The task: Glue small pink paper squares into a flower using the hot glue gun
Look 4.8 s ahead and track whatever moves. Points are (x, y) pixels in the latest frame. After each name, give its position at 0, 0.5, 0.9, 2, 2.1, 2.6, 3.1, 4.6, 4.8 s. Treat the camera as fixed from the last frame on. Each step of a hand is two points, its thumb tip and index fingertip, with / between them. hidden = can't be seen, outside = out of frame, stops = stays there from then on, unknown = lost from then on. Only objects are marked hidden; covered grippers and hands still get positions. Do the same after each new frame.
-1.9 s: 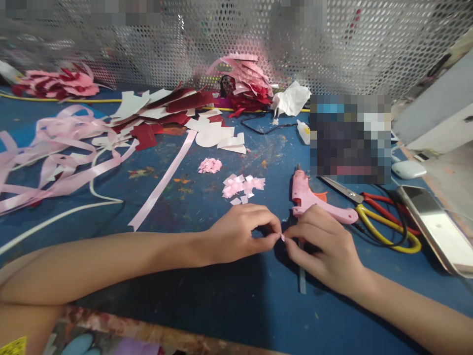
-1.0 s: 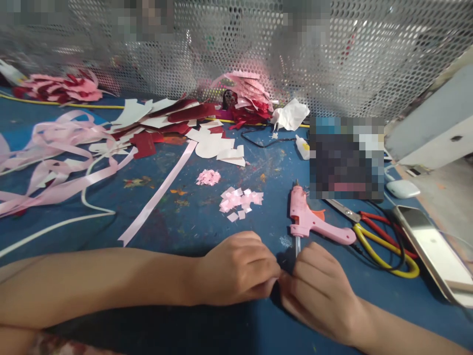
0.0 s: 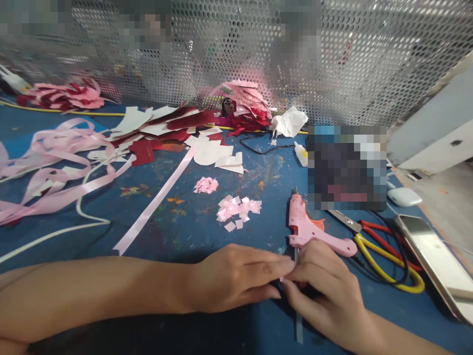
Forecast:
left hand: (278, 297)/(302, 266) (267, 290)/(290, 295) (227, 175)/(208, 179) (190, 184)/(213, 190) (196, 182)/(210, 190) (204, 189)/(208, 194) (189, 175)/(206, 186) (200, 181)/(204, 190) (196, 179)/(197, 188)
right hand: (289, 274)/(287, 285) (285, 283)/(301, 304) (286, 282)/(303, 308) stops

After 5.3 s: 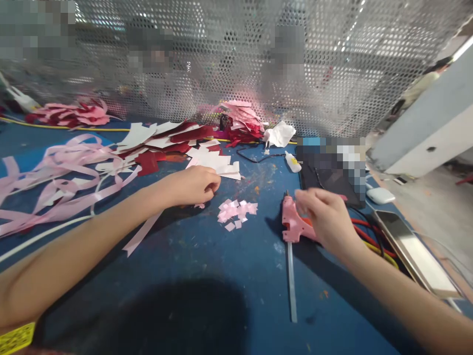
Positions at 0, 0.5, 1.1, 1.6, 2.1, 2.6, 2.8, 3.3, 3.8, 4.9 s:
pink hot glue gun: (295, 222) (295, 222) (295, 222) (295, 222) (295, 222) (295, 222) (295, 222) (295, 222) (294, 228) (306, 253)
left hand: (207, 189)/(209, 195) (215, 190)/(218, 194) (217, 178)/(222, 180) (217, 174)/(223, 176) (132, 134)/(146, 121) (217, 198)/(222, 203) (229, 212)/(236, 209) (232, 216)/(231, 219) (227, 214)/(233, 219) (269, 235)/(260, 230)
right hand: (293, 194)/(310, 214) (275, 157)/(270, 159) (216, 211)/(217, 203) (215, 202)/(217, 188) (197, 181)/(199, 183) (195, 172)/(198, 172) (217, 178)/(215, 182) (292, 222)/(293, 225) (307, 241)/(303, 224) (314, 256)/(307, 246)

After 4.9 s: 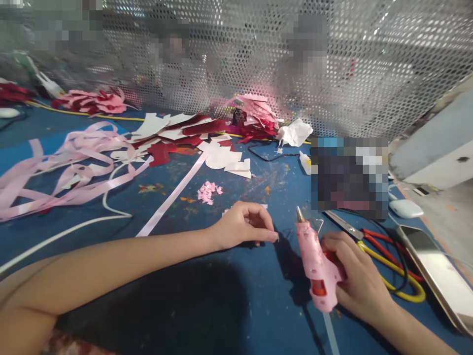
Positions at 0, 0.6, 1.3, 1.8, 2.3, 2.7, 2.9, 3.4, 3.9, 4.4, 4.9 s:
pink hot glue gun: (320, 264) (330, 273) (324, 279) (323, 279) (315, 246) (291, 238) stops
small pink square: (276, 237) (273, 224) (275, 226) (274, 225) (275, 226) (284, 243) (281, 241) stops
left hand: (281, 241)/(271, 234) (278, 226)/(277, 225) (275, 227)/(278, 226) (275, 226)/(278, 225) (276, 227)/(278, 225) (284, 245)/(285, 241) (284, 243)/(285, 238) (283, 242)/(286, 238) (282, 242)/(288, 235) (283, 247)/(282, 226) (279, 246)/(284, 229)
right hand: (326, 266)/(320, 255) (329, 268)/(320, 256) (325, 268)/(316, 267) (328, 268)/(318, 268) (321, 257)/(320, 236) (309, 259)/(305, 261) (292, 249)/(284, 252) (291, 249)/(282, 249) (293, 247)/(286, 244) (290, 246)/(293, 243) (289, 246)/(291, 247)

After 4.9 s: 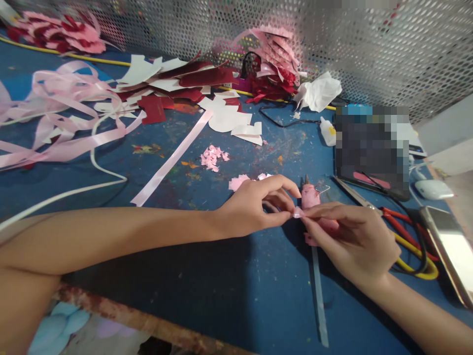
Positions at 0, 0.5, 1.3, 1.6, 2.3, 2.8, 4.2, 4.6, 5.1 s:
small pink square: (298, 212) (299, 211) (300, 216) (300, 218) (299, 217) (295, 224) (291, 220) (262, 171) hidden
left hand: (292, 218)/(300, 201) (297, 218)/(303, 206) (302, 220)/(303, 214) (302, 221)/(302, 221) (299, 221)/(285, 202) (287, 223)/(280, 215) (286, 221)/(297, 222) (261, 168)/(258, 171) (221, 149)/(225, 139)
right hand: (302, 219)/(305, 220) (306, 221)/(314, 219) (307, 225)/(317, 220) (305, 225)/(316, 220) (305, 225)/(313, 222) (299, 227)/(307, 228) (404, 267)/(465, 252) (354, 249)/(360, 231) (330, 224)/(315, 209)

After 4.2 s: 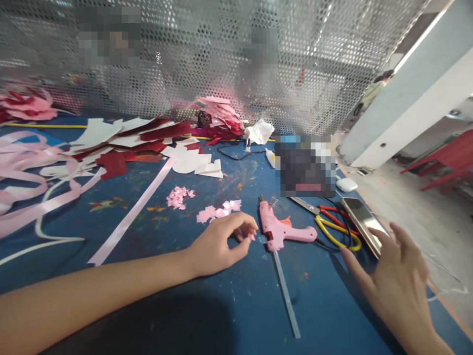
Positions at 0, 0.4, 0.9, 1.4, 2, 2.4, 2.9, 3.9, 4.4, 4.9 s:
small pink square: (252, 237) (222, 203) hidden hidden hidden hidden hidden hidden hidden hidden
left hand: (249, 239)/(257, 237) (220, 200)/(219, 203) (187, 192)/(191, 182) (188, 191)/(189, 192) (177, 195)/(187, 187) (178, 189)/(188, 185) (182, 194)/(195, 191) (178, 183)/(183, 181) (181, 189)/(179, 187) (173, 181)/(176, 189)
right hand: (342, 250)/(367, 225) (305, 247)/(300, 230) (285, 232)/(269, 222) (282, 234)/(269, 223) (280, 238)/(271, 227) (279, 239)/(271, 228) unknown

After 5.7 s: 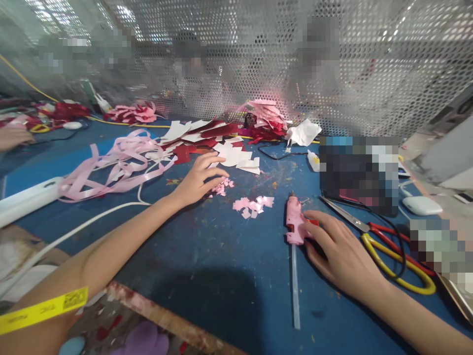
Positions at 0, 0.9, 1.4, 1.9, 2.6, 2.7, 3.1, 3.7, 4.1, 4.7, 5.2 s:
pink hot glue gun: (297, 223) (303, 226) (334, 239) (339, 241) (324, 255) (325, 256) (324, 252) (320, 242) (307, 230) stops
small pink square: hidden (240, 200) (287, 211) (284, 213) (282, 207) (282, 207) (281, 208) (282, 205) (284, 212) (299, 234) (300, 237)
left hand: (225, 180)/(228, 178) (240, 197)/(241, 199) (290, 214)/(285, 210) (286, 215)/(286, 213) (282, 207)/(273, 189) (282, 207)/(272, 189) (281, 207)/(274, 191) (281, 205)/(270, 189) (284, 213)/(273, 193) (298, 235)/(285, 207) (301, 239)/(289, 210)
right hand: (310, 241)/(302, 230) (311, 239)/(315, 223) (336, 242)/(332, 229) (340, 236)/(330, 222) (333, 246)/(317, 243) (334, 246)/(317, 243) (330, 246)/(319, 245) (329, 239)/(320, 239) (333, 244)/(322, 226) (309, 242)/(303, 244) (307, 242)/(304, 246)

